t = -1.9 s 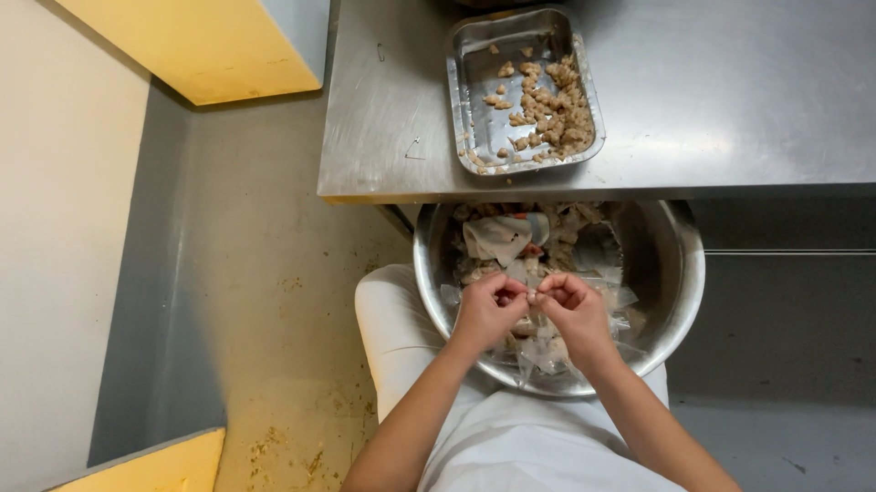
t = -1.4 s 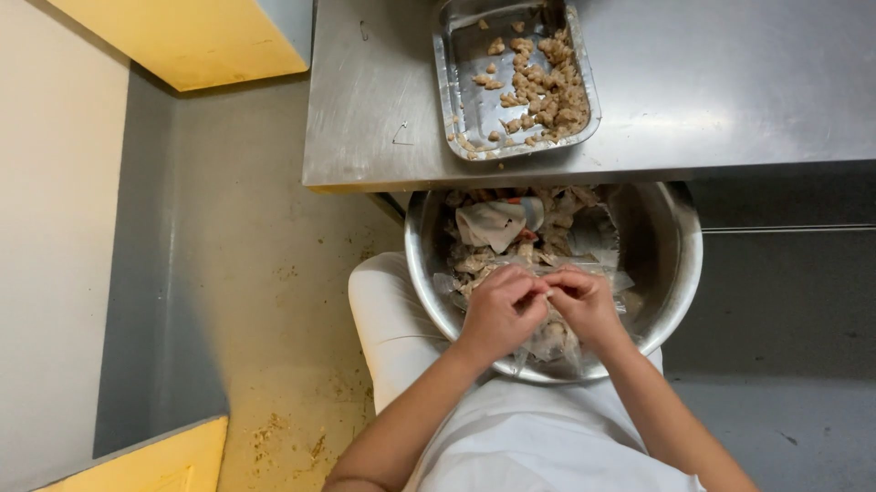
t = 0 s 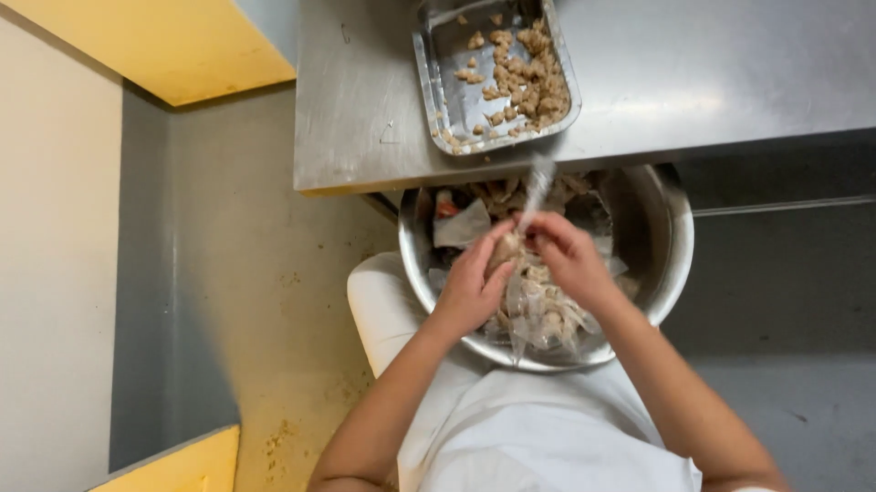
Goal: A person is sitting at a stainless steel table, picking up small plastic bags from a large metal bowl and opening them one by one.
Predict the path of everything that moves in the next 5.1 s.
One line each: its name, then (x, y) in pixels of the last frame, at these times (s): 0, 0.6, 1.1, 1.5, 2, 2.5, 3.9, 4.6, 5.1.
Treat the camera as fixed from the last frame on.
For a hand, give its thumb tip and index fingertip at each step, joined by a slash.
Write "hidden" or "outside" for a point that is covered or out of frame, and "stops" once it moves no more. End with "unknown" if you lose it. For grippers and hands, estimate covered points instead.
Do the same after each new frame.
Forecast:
small filled plastic bag: (512, 246) (544, 262) (509, 293) (519, 286) (536, 256) (542, 251) (517, 275) (515, 288) (521, 292)
left hand: (516, 269)/(504, 224) (548, 247)/(560, 235) (502, 236)/(513, 262) (430, 168)/(420, 159) (430, 200)/(450, 195) (524, 247)/(522, 264) (498, 245)/(509, 251) (510, 285)/(508, 278) (519, 287)/(517, 278)
right hand: (527, 247)/(510, 226) (523, 259)/(510, 253) (517, 279)/(502, 282) (525, 292)/(520, 307) (549, 234)/(544, 233) (547, 235)/(545, 245) (521, 268)/(521, 257) (517, 283)/(516, 271) (525, 285)/(523, 276)

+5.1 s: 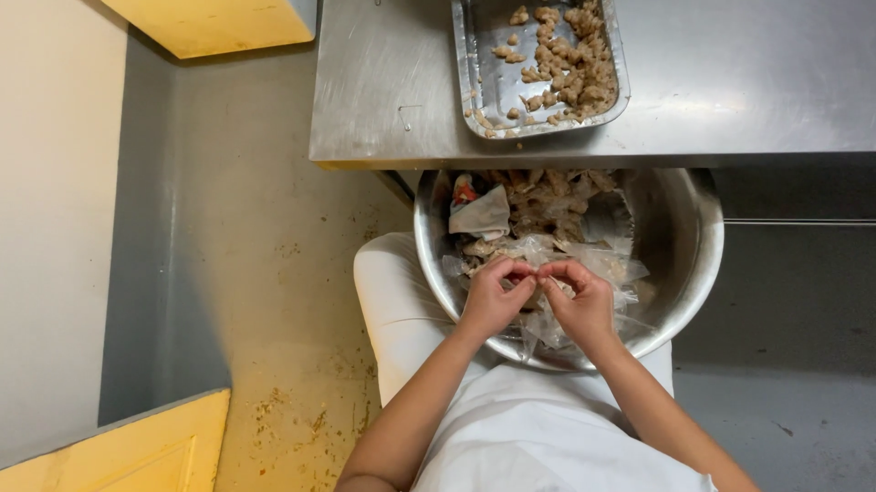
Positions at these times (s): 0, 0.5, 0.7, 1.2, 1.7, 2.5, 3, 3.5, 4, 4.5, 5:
small filled plastic bag: hidden hidden hidden hidden hidden (578, 194) (547, 253) (529, 269) (546, 253) (567, 261) (571, 258)
thin metal pin: (405, 116) (405, 116) (405, 116) (405, 116) (405, 116) (405, 116) (405, 116) hidden hidden hidden (422, 111)
left hand: (536, 281)/(535, 272) (531, 286)/(530, 278) (530, 288)/(531, 281) (521, 235)/(518, 227) (497, 227)/(508, 247) (540, 249)/(540, 240) (547, 229)/(558, 248) (447, 144)/(440, 129) (451, 187)/(465, 176) (568, 256)/(576, 259) (439, 126)/(434, 121)
right hand: (542, 280)/(542, 271) (542, 283)/(548, 258) (535, 285)/(542, 276) (544, 267)/(534, 266) (525, 281)/(518, 290) (575, 196)/(574, 189) (550, 261)/(534, 250) (537, 277)/(530, 292) (573, 241)/(565, 235) (569, 244)/(566, 246) (563, 256)/(561, 270)

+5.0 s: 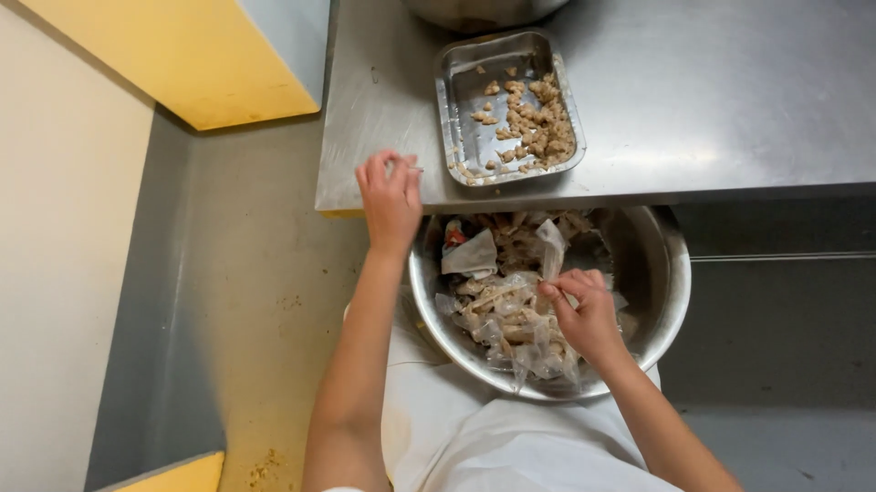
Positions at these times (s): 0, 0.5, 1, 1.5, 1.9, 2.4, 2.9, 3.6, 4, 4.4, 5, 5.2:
small filled plastic bag: (547, 287) (541, 310) (526, 308) (520, 318) (533, 311) (533, 303) (519, 276) hidden hidden hidden hidden hidden
small filled plastic bag: hidden hidden hidden hidden hidden hidden hidden (544, 268) (531, 286) (526, 307) (527, 297) (528, 298)
thin metal pin: (411, 167) (409, 169) (409, 169) (409, 169) (409, 169) (409, 169) (409, 169) (409, 169) (409, 169) (412, 187) (416, 209) (504, 262)
left hand: (425, 178)/(421, 174) (526, 295)/(531, 306) (524, 307)/(523, 306) (514, 314)/(516, 307) (529, 307)/(529, 302) (521, 276)/(523, 266) (528, 282)/(522, 251) (541, 283)/(541, 276) (531, 260)/(542, 272) (430, 187)/(416, 182) (404, 214)/(419, 209) (481, 258)/(501, 261)
right hand: (540, 285)/(540, 298) (543, 283)/(541, 281) (530, 306)/(528, 300) (520, 313)/(522, 304) (531, 309)/(521, 308) (533, 295)/(524, 300) (534, 251)/(524, 241) (556, 268)/(550, 270) (540, 296)/(528, 305) (535, 315)/(533, 328) (549, 282)/(542, 281) (544, 277)/(543, 276)

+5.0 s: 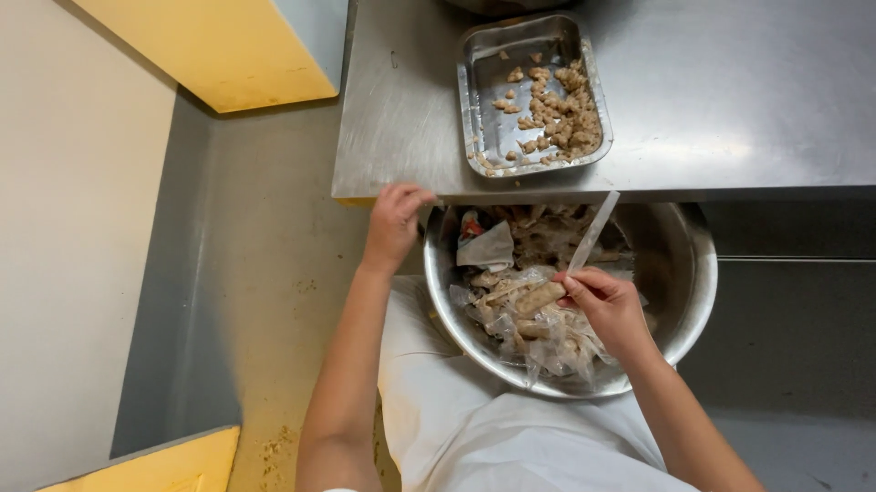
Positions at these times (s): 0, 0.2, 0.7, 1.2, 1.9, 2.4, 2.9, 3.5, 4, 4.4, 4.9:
white cloth with red and blue print: (485, 243) (485, 243) (485, 243) (485, 243) (485, 243) (485, 243) (485, 243) (485, 243) (485, 243) (485, 243) (527, 263)
small filled plastic bag: (543, 294) (544, 295) (559, 284) (551, 282) (569, 282) (543, 268) (541, 293) (532, 314) (543, 316) (541, 310) (544, 306)
thin metal pin: (433, 200) (522, 257) (555, 281) (545, 263) (432, 156) (428, 169) stops
left hand: (420, 205)/(436, 199) (498, 253)/(519, 256) (546, 285)/(541, 296) (523, 255)/(534, 260) (434, 163)/(435, 160) (546, 288)/(551, 301) (536, 301)/(537, 298) (530, 316)/(530, 308) (548, 312)/(546, 304) (548, 299)/(539, 308) (544, 302)/(537, 286)
right hand: (567, 279)/(560, 278) (562, 274)/(561, 274) (561, 271)/(556, 287) (573, 272)/(571, 285) (560, 279)/(564, 295) (565, 259)/(559, 262) (542, 296)/(540, 293) (536, 315)/(534, 310) (537, 316)/(531, 315) (548, 314)/(539, 311) (544, 297)/(539, 305)

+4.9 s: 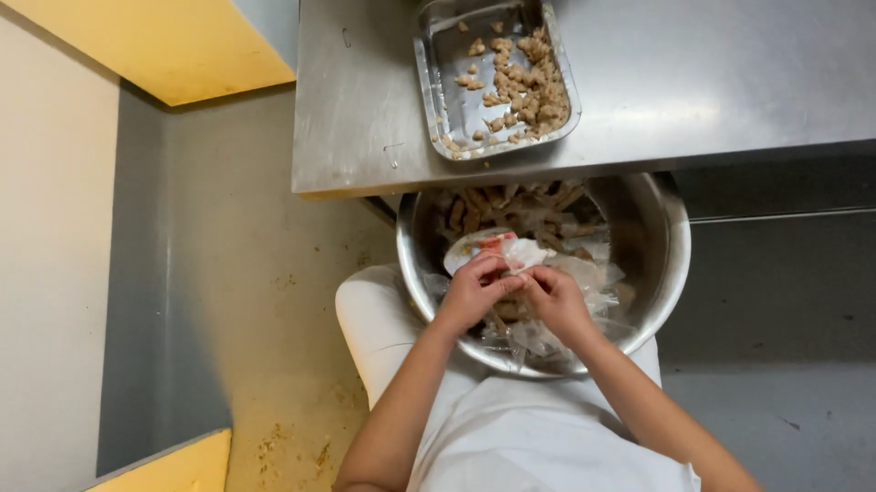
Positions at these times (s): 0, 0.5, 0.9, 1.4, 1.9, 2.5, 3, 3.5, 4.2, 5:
white cloth with red and blue print: (495, 250) (494, 257) (450, 233) stops
small filled plastic bag: (520, 287) (498, 310) (515, 263) hidden hidden hidden hidden hidden hidden hidden
small filled plastic bag: hidden hidden hidden hidden (520, 257) (507, 275) (530, 267) (537, 277) (545, 297) (546, 272)
left hand: (520, 283)/(512, 267) (490, 276)/(495, 281) (523, 284)/(516, 248) (511, 245)/(514, 228) (517, 223)/(533, 224) (443, 201)/(440, 197) (429, 205)/(445, 199) (522, 267)/(538, 267) (538, 255)/(541, 246) (535, 281)/(527, 276)
right hand: (521, 278)/(515, 286) (500, 302)/(497, 310) (536, 218)/(525, 204) (543, 210)/(538, 204) (527, 243)/(509, 231) (515, 283)/(508, 296) (557, 247)/(551, 246) (553, 245)/(546, 245) (542, 258)/(531, 267) (544, 281)/(544, 285)

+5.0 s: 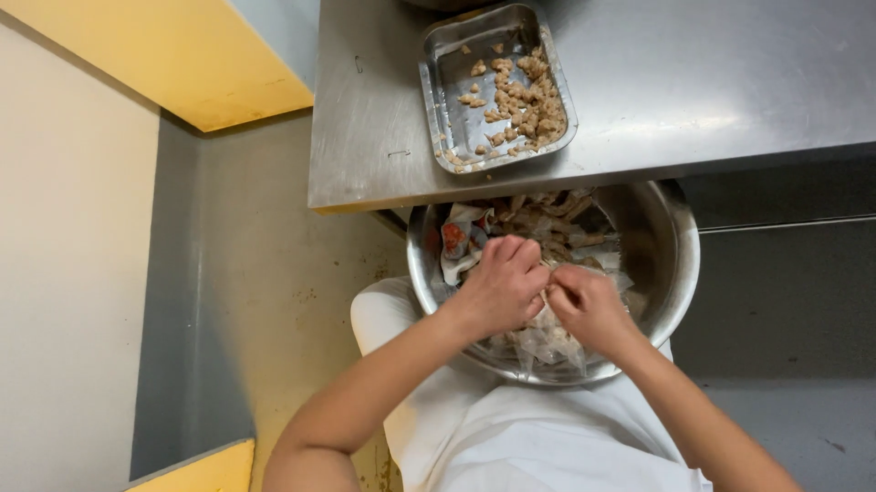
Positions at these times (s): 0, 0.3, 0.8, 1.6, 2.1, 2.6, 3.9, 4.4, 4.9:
white cloth with red and blue print: (461, 238) (461, 238) (461, 238) (461, 238) (461, 238) (461, 232) hidden (456, 264) (456, 264)
small filled plastic bag: (549, 280) (643, 274) (527, 274) (522, 298) (518, 305) (529, 316) hidden hidden hidden
left hand: (538, 290)/(530, 285) (459, 161)/(468, 166) (509, 265)/(502, 234) (518, 302)/(517, 301) (516, 307)/(513, 301) (482, 257)/(480, 245) (550, 252)/(564, 211) (549, 238)/(560, 259) (427, 185)/(419, 171)
right hand: (548, 289)/(548, 294) (645, 275)/(628, 288) (542, 268)/(542, 277) (528, 296)/(526, 292) (521, 310)/(517, 300) (525, 289)/(516, 292) (581, 299)/(578, 298) (558, 283)/(545, 287) (550, 293)/(543, 303)

